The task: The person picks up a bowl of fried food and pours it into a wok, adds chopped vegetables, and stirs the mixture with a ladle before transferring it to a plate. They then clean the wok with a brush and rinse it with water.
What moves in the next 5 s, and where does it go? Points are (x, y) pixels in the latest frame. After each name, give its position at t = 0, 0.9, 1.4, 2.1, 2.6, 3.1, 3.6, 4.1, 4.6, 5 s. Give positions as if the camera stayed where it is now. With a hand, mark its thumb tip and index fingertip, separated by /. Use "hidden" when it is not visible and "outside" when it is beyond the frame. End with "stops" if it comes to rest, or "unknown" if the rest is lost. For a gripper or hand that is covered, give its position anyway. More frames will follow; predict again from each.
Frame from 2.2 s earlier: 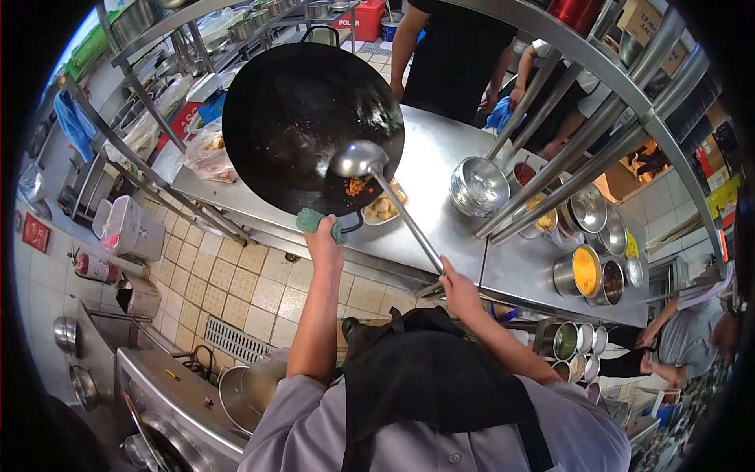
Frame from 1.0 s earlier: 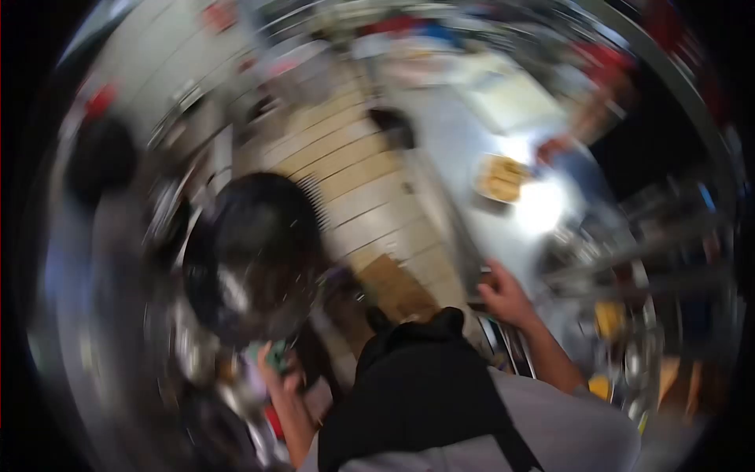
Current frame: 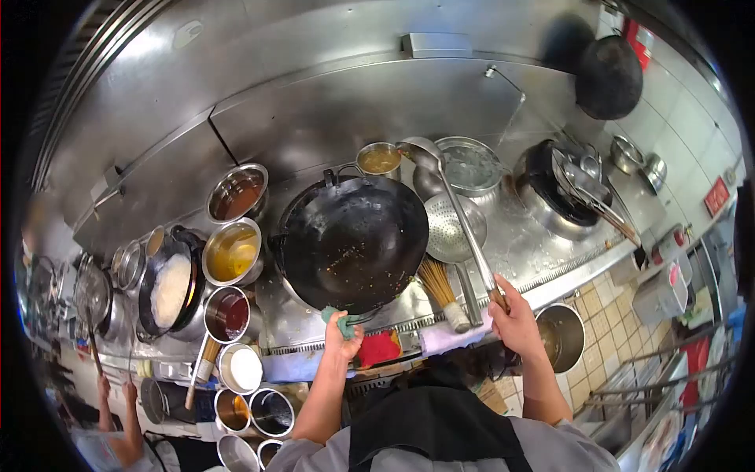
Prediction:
long steel ladle with wooden grip: (457, 210) (405, 145) (495, 178) (433, 190) (449, 240) (465, 190) (486, 181) (463, 207) (426, 280) (361, 243)
green cloth: (340, 320) (363, 349) (369, 346) (365, 350) stops
left hand: (342, 309)/(347, 315) (371, 355)/(346, 339) (371, 350)/(358, 325) (354, 302)/(352, 301) (344, 329)/(324, 310) (336, 312)/(329, 307) (359, 301)/(354, 303) (354, 313)/(348, 299) (259, 368)/(258, 361) (280, 357)/(280, 350)
right hand: (491, 306)/(495, 278) (421, 172)/(421, 172) (491, 197)/(492, 199) (466, 201)/(441, 204) (511, 292)/(491, 286) (505, 259)/(505, 240) (501, 177)/(507, 178) (520, 233)/(489, 232) (490, 322)/(467, 319) (403, 291)/(392, 279)

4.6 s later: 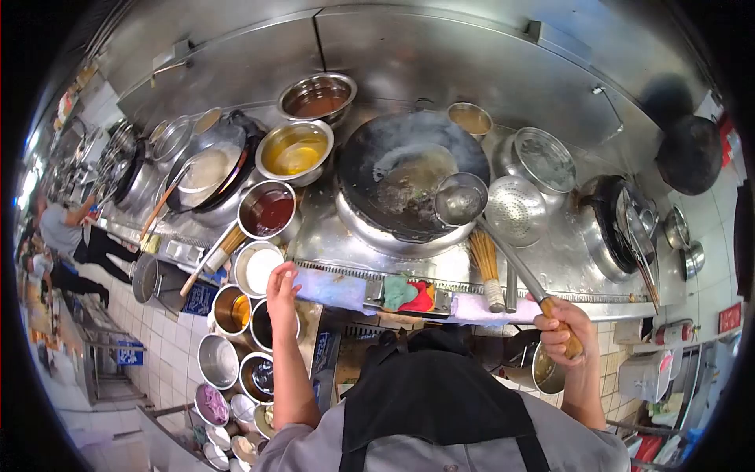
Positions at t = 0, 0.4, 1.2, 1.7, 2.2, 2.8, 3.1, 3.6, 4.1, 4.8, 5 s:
large black wok: (413, 175) (413, 175) (413, 175) (413, 175) (410, 175) (408, 173) (406, 173) (410, 174) (411, 178) (415, 156) (396, 154)
long steel ladle with wooden grip: (501, 245) (450, 186) (523, 267) (518, 272) stops
bamboo wok brush: (487, 269) (487, 269) (487, 269) (516, 242) (389, 154) (402, 161) (456, 153) (474, 177) (532, 226) (483, 215) (441, 208)
left hand: (292, 273)/(293, 265) (323, 268)/(323, 261) (426, 241)/(424, 237) (414, 239)/(410, 239) (413, 240)/(407, 240) (412, 238)/(402, 241) (414, 239)/(402, 243) (395, 229)/(395, 240) (374, 217)/(367, 230) (358, 178)/(350, 190) (321, 167)/(314, 179)
right hand: (558, 305)/(537, 295) (485, 245)/(476, 230) (506, 308)/(515, 295) (532, 293)/(533, 263) (411, 181)/(409, 164) (423, 176)/(426, 167) (476, 168)/(470, 160) (498, 197)/(495, 185) (540, 257)/(545, 246) (501, 256)/(509, 235) (464, 250)/(469, 225)

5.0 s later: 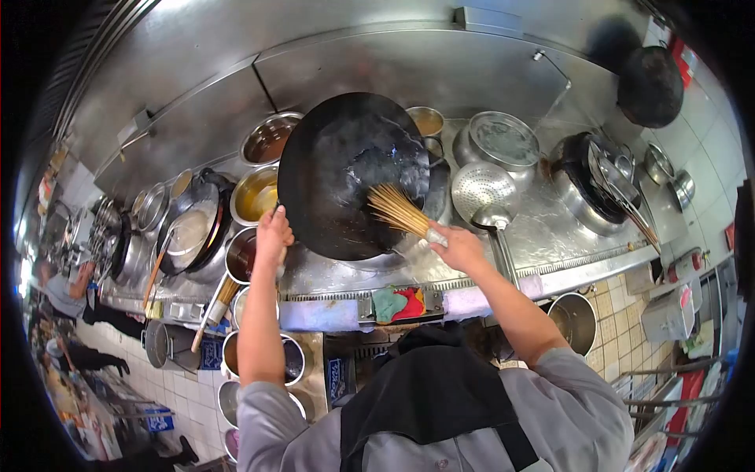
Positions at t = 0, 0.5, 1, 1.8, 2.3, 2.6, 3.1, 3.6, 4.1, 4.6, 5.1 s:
large black wok: (353, 176) (340, 188) (377, 195) (371, 189) (372, 187) (372, 187) (372, 185) (374, 187) (374, 189) stops
bamboo wok brush: (405, 215) (400, 220) (451, 113) (347, 207) (350, 209) (409, 103) (411, 105) (400, 124) (401, 128) (383, 147) (385, 153)
left hand: (281, 206)/(278, 218) (254, 219)/(254, 228) (358, 249)/(358, 258) (400, 251)/(393, 252) (403, 251)/(396, 249) (403, 254)/(402, 244) (403, 252)/(404, 243) (409, 263)/(399, 234) (402, 252)/(394, 247) (402, 251)/(393, 252) (398, 251)/(389, 253)
right hand: (434, 248)/(434, 224) (431, 253)/(428, 230) (477, 157)/(485, 126) (385, 207)/(380, 197) (387, 209)/(385, 201) (412, 146)/(416, 141) (415, 140)/(418, 136) (412, 147)/(416, 142) (410, 152)/(416, 147) (400, 163)/(407, 156) (400, 172)/(405, 167)

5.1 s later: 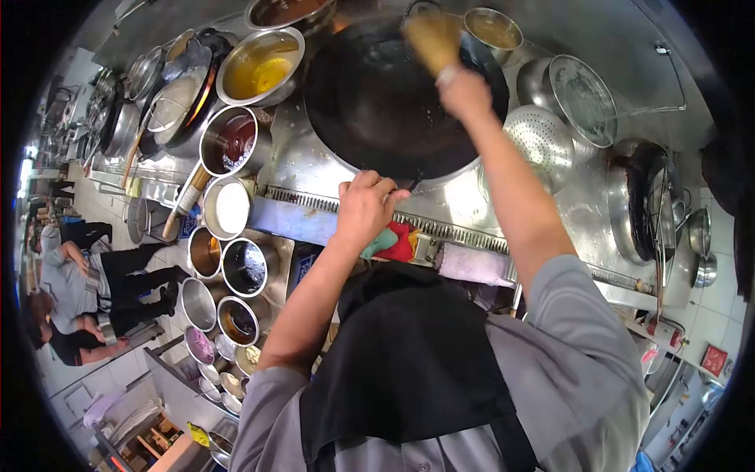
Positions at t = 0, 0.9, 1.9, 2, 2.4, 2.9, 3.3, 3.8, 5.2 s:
long steel ladle with wooden grip: (518, 295) (518, 295) (518, 295) (518, 295) (539, 225) (627, 185) (627, 97) (621, 146) (657, 284)
bamboo wok brush: (434, 47) (546, 6) (484, 227) (484, 219) (491, 215) stops
perforated steel skimmer: (538, 150) (538, 150) (538, 150) (538, 150) (538, 150) (538, 150) (538, 150) (538, 150) (555, 179)
left hand: (404, 194)/(392, 190) (400, 195)/(388, 189) (359, 295)/(356, 290) (360, 296)/(354, 289) (422, 289)/(418, 267) (436, 285)/(433, 274) (385, 319)/(379, 315) (379, 296)/(381, 293) (545, 254)/(543, 256)
right hand: (445, 81)/(454, 76) (537, 53)/(546, 54) (491, 273)/(501, 249) (490, 276)/(502, 253) (513, 310)/(522, 303) (579, 218)/(582, 214) (634, 75)/(637, 78) (602, 145)/(600, 149) (624, 294)/(618, 284)

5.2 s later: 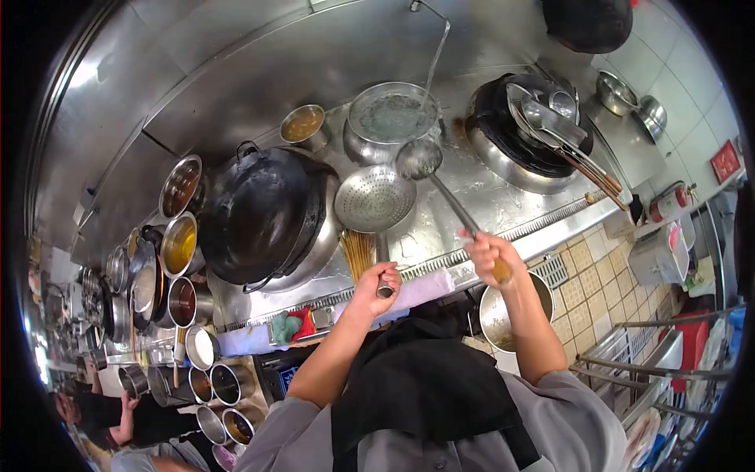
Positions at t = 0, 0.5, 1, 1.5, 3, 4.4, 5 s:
long steel ladle with wooden grip: (447, 197) (467, 228) (436, 214) (412, 123) (434, 140) (371, 96) (378, 105)
bamboo wok brush: (357, 257) (357, 257) (357, 257) (357, 257) (371, 266) stops
perforated steel skimmer: (375, 201) (453, 199) (394, 169) (384, 197) stops
left hand: (388, 263)/(390, 266) (436, 262)/(432, 264) (408, 269)/(403, 267) (405, 300)/(404, 297) (388, 303)/(381, 288) (327, 384)/(331, 384) (323, 407)/(325, 406)
right hand: (484, 232)/(466, 231) (481, 293)/(471, 281) (468, 301)/(475, 275) (408, 149)/(412, 150) (450, 202)/(455, 181) (322, 72)/(325, 71) (370, 145)/(374, 140)

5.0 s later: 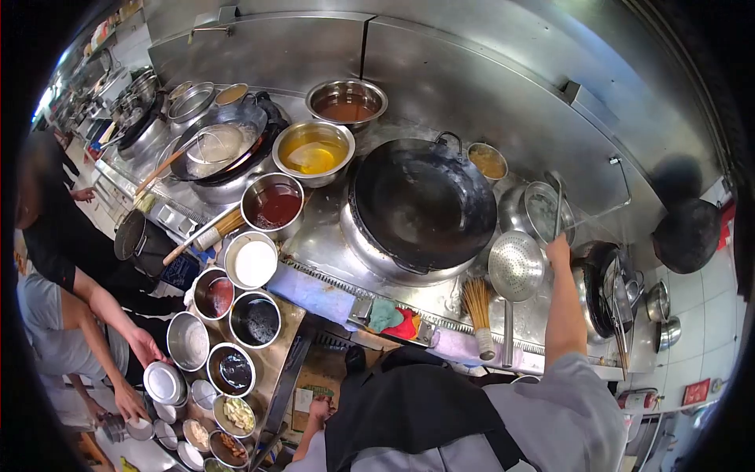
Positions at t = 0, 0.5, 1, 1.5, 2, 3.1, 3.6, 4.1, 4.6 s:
long steel ladle with wooden grip: (559, 210) (552, 200) (507, 137) (518, 304) (506, 319) (501, 323) stops
left hand: (326, 397)/(327, 397) (328, 383)/(330, 384) (319, 404)/(322, 405) (319, 378)/(319, 383) (376, 396)/(371, 392) (349, 441)/(345, 436) (339, 442)/(337, 437) (356, 440)/(351, 436) (354, 443)/(350, 439)
right hand: (553, 239)/(556, 237) (564, 193)/(568, 194) (510, 172)/(510, 173) (517, 364)/(521, 367) (500, 394)/(491, 392) (444, 427)/(445, 425) (455, 425)/(454, 424) (448, 429)/(449, 425) (455, 425)/(452, 426)

